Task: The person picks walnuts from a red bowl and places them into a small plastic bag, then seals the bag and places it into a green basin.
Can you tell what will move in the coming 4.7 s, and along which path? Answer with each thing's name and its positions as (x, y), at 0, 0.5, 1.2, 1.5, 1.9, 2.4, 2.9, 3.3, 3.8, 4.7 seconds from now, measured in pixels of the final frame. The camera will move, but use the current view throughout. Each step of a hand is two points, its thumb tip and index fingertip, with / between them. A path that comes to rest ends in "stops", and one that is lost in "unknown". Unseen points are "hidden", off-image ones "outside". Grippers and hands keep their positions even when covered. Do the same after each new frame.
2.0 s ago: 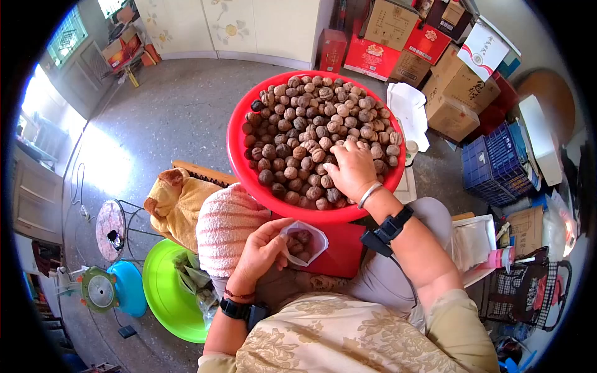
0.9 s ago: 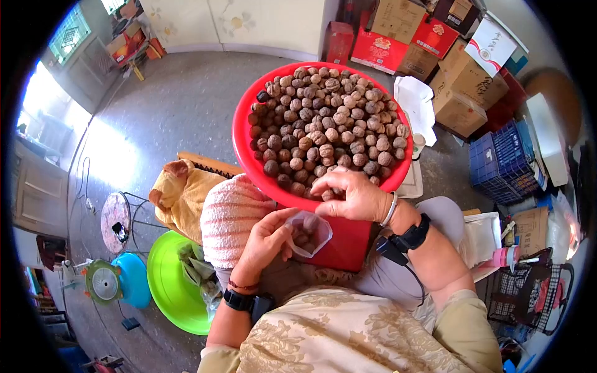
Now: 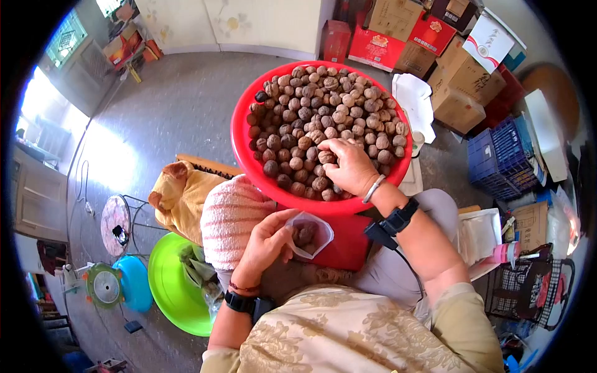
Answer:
small clear plastic bag: (309, 235) (309, 235) (309, 235) (310, 236) (309, 235) (308, 239) (320, 241) (320, 242) (315, 246) (320, 240)
ridged brown walnut: (326, 158) (312, 218) hidden hidden hidden hidden hidden hidden hidden hidden
pair of brown walnuts: hidden hidden (343, 161) (340, 165) (332, 190) hidden hidden hidden hidden hidden
left hand: (290, 225)/(297, 210) (291, 223)/(298, 209) (290, 224)/(297, 210) (289, 224)/(297, 210) (290, 225)/(297, 210) (292, 229)/(297, 212) (313, 243)/(307, 205) (312, 247)/(305, 206) (302, 233)/(302, 217) (303, 230)/(306, 214)
right hand: (329, 159)/(323, 146) (321, 215)/(321, 201) (349, 157)/(343, 156) (339, 170)/(337, 153) (328, 197)/(327, 178) (331, 233)/(338, 231) (332, 229)/(331, 228) (332, 231)/(334, 228) (372, 167)/(372, 159) (335, 236)/(336, 216)

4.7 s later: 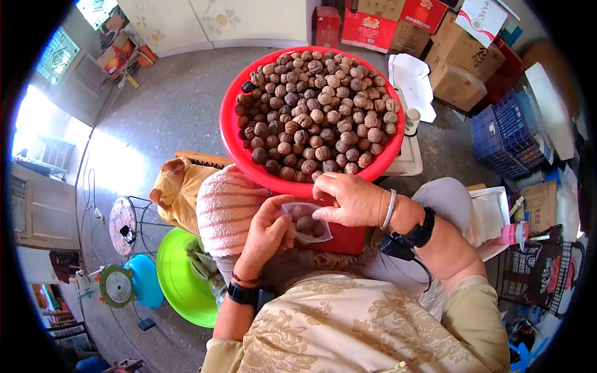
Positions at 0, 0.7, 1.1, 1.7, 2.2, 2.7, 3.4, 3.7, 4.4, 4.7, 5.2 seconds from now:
small clear plastic bag: (307, 223) (305, 229) (309, 232) (317, 228) (170, 241) (172, 291) (214, 296) (220, 293) hidden hidden hidden
left hand: (289, 213)/(292, 197) (294, 220)/(292, 200) (296, 222)/(292, 218) (299, 226)/(294, 222) (151, 253)/(145, 259) (165, 292)/(165, 294) (207, 302)/(209, 301) (217, 299)/(213, 299) (181, 261)/(179, 255) (172, 221)/(172, 214) (192, 211)/(194, 205)
right hand: (319, 217)/(320, 197) (328, 226)/(326, 222) (323, 220)/(322, 215) (316, 217)/(314, 216) (322, 244)/(322, 238) (328, 237)/(329, 227) (337, 228)/(338, 220) (343, 227)/(345, 220) (350, 227)/(357, 222) (486, 178)/(485, 181) (482, 218)/(483, 220)

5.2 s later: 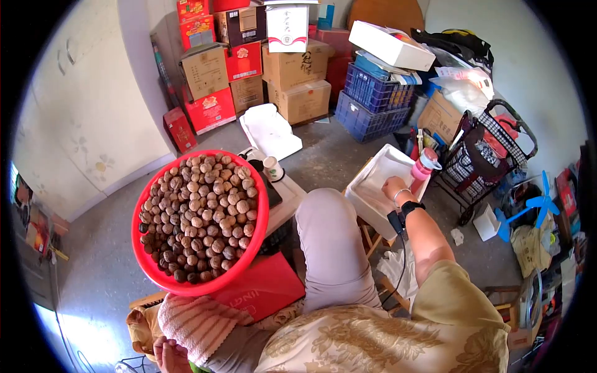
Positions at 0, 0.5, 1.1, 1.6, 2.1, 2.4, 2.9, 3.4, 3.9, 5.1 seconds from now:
small clear plastic bag: hidden (373, 167) (256, 294) (245, 305) (236, 304) (240, 303) (238, 310) (227, 307) stops
brown walnut: hidden hidden hidden hidden hidden (215, 219) (214, 299) hidden hidden hidden
left hand: (163, 339)/(161, 334) (191, 327)/(192, 323) (234, 299)/(233, 290) (225, 306)/(225, 301) (212, 303)/(215, 299) (214, 302)/(215, 297) (210, 302)/(211, 297) (210, 305)/(210, 301) (207, 300)/(209, 296) (205, 301)/(208, 299)
right hand: (383, 185)/(386, 185) (377, 161)/(376, 161) (242, 306)/(239, 304) (238, 298)/(240, 297) (235, 275)/(241, 270) (220, 229)/(219, 220) (218, 302)/(215, 298) (237, 307)/(230, 298) (227, 257)/(226, 244) (214, 275)/(213, 268)

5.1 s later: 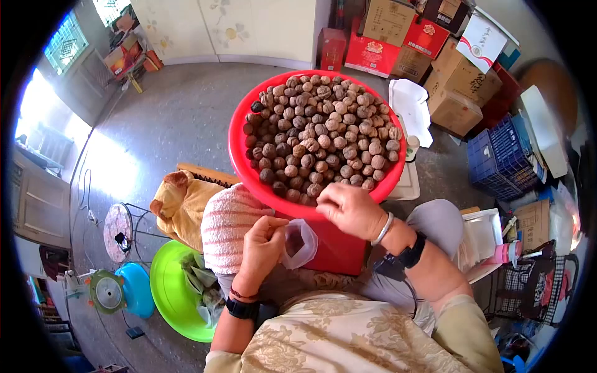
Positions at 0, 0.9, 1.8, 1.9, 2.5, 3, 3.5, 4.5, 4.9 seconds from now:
pair of dark walnuts: hidden hidden hidden hidden hidden hidden (312, 205) (326, 211) (317, 220)
right hand: (321, 208)/(325, 201) (318, 209)/(316, 191) (275, 179)/(263, 169) (269, 177)/(253, 167) (276, 186)/(267, 180) (308, 190)/(307, 180) (307, 218)/(302, 198) (322, 228)/(319, 207) (319, 232)/(313, 211)

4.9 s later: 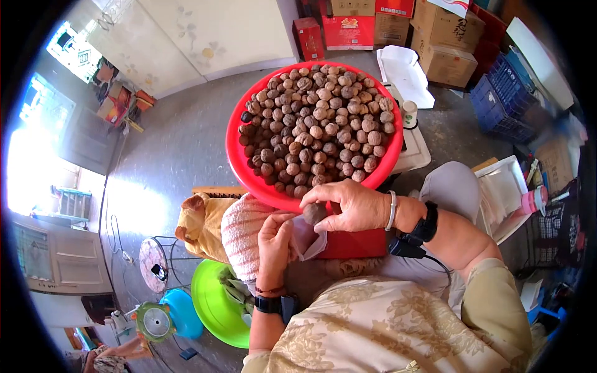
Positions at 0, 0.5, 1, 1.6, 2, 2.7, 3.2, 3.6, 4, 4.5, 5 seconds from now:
pair of dark walnuts: (315, 213) (311, 237) hidden hidden hidden hidden hidden hidden hidden hidden hidden
brown walnut: hidden hidden (316, 182) (310, 185) (304, 192) hidden hidden hidden hidden hidden hidden
light brown walnut: hidden hidden hidden hidden hidden hidden hidden (314, 195) (312, 243) stops
right hand: (320, 224)/(309, 205) (316, 248)/(306, 229) (321, 180)/(321, 175) (317, 187)/(306, 173) (311, 197)/(303, 184) (322, 186)/(332, 179) (319, 187)/(324, 179) (317, 198)/(306, 188) (311, 197)/(312, 188) (368, 128)/(367, 118) (352, 138)/(353, 124)

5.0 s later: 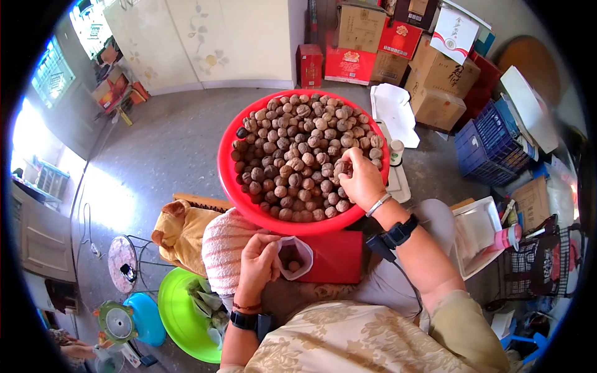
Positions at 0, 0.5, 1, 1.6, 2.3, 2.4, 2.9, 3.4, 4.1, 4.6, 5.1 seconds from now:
ridged brown walnut: (343, 169) (318, 191) hidden hidden hidden hidden hidden hidden hidden hidden hidden
brown walnut: hidden hidden hidden hidden (308, 206) (296, 232) hidden hidden hidden hidden hidden
brown walnut: hidden hidden hidden hidden hidden hidden (327, 170) (319, 179) (293, 246) hidden hidden
right hand: (344, 170)/(347, 157) (319, 199)/(318, 180) (308, 222)/(305, 203) (351, 174)/(347, 166) (312, 214)/(308, 195) (303, 237)/(295, 218) (333, 173)/(330, 163) (324, 179)/(321, 165) (301, 227)/(299, 216) (323, 191)/(327, 183) (321, 190)/(325, 182)

